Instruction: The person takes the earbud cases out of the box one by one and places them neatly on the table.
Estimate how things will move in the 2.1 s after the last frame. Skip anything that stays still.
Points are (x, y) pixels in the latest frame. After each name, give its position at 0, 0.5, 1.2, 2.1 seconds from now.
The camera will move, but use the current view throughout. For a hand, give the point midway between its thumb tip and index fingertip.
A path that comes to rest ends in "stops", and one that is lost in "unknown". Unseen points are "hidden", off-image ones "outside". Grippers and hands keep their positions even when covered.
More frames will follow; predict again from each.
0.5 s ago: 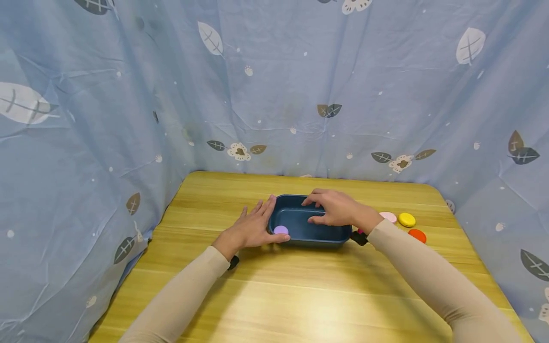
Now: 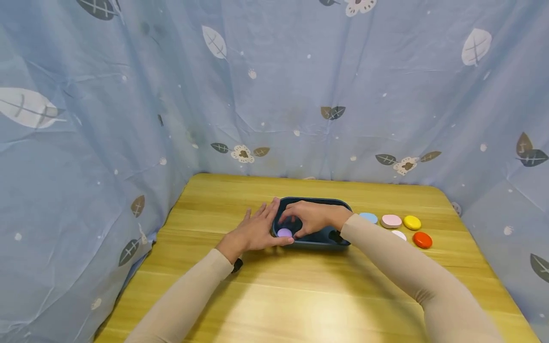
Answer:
purple round earbud case: (284, 232) (284, 233) (302, 221) (365, 236)
right hand: (283, 232) (281, 237) (301, 223) (364, 241)

